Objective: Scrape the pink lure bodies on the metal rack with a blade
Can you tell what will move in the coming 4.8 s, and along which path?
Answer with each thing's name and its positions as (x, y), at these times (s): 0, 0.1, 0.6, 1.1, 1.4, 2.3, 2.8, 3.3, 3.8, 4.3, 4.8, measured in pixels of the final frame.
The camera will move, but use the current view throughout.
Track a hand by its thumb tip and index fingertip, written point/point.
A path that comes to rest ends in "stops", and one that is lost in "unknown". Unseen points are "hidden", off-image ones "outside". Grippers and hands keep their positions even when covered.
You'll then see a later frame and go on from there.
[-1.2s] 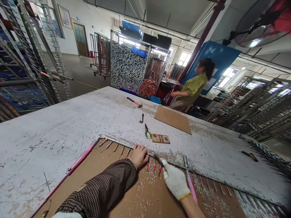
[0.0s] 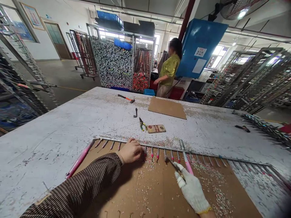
L-shaped metal hand tool: (173, 165) (171, 165) (167, 170) (168, 158) (168, 141) (164, 151) (163, 145) (162, 151) (169, 140) (162, 151) (168, 141)
left hand: (140, 152)/(139, 153) (140, 153)/(141, 153) (148, 152)/(147, 150) (152, 149)/(149, 149) stops
right hand: (179, 173)/(175, 163) (177, 173)/(173, 163) (173, 181)/(170, 169) (173, 166)/(169, 157) (170, 154)/(168, 147) (169, 157)/(166, 148) (167, 157)/(164, 149) (168, 157)/(165, 150) (170, 155)/(169, 146) (169, 158)/(165, 151) (170, 156)/(168, 148)

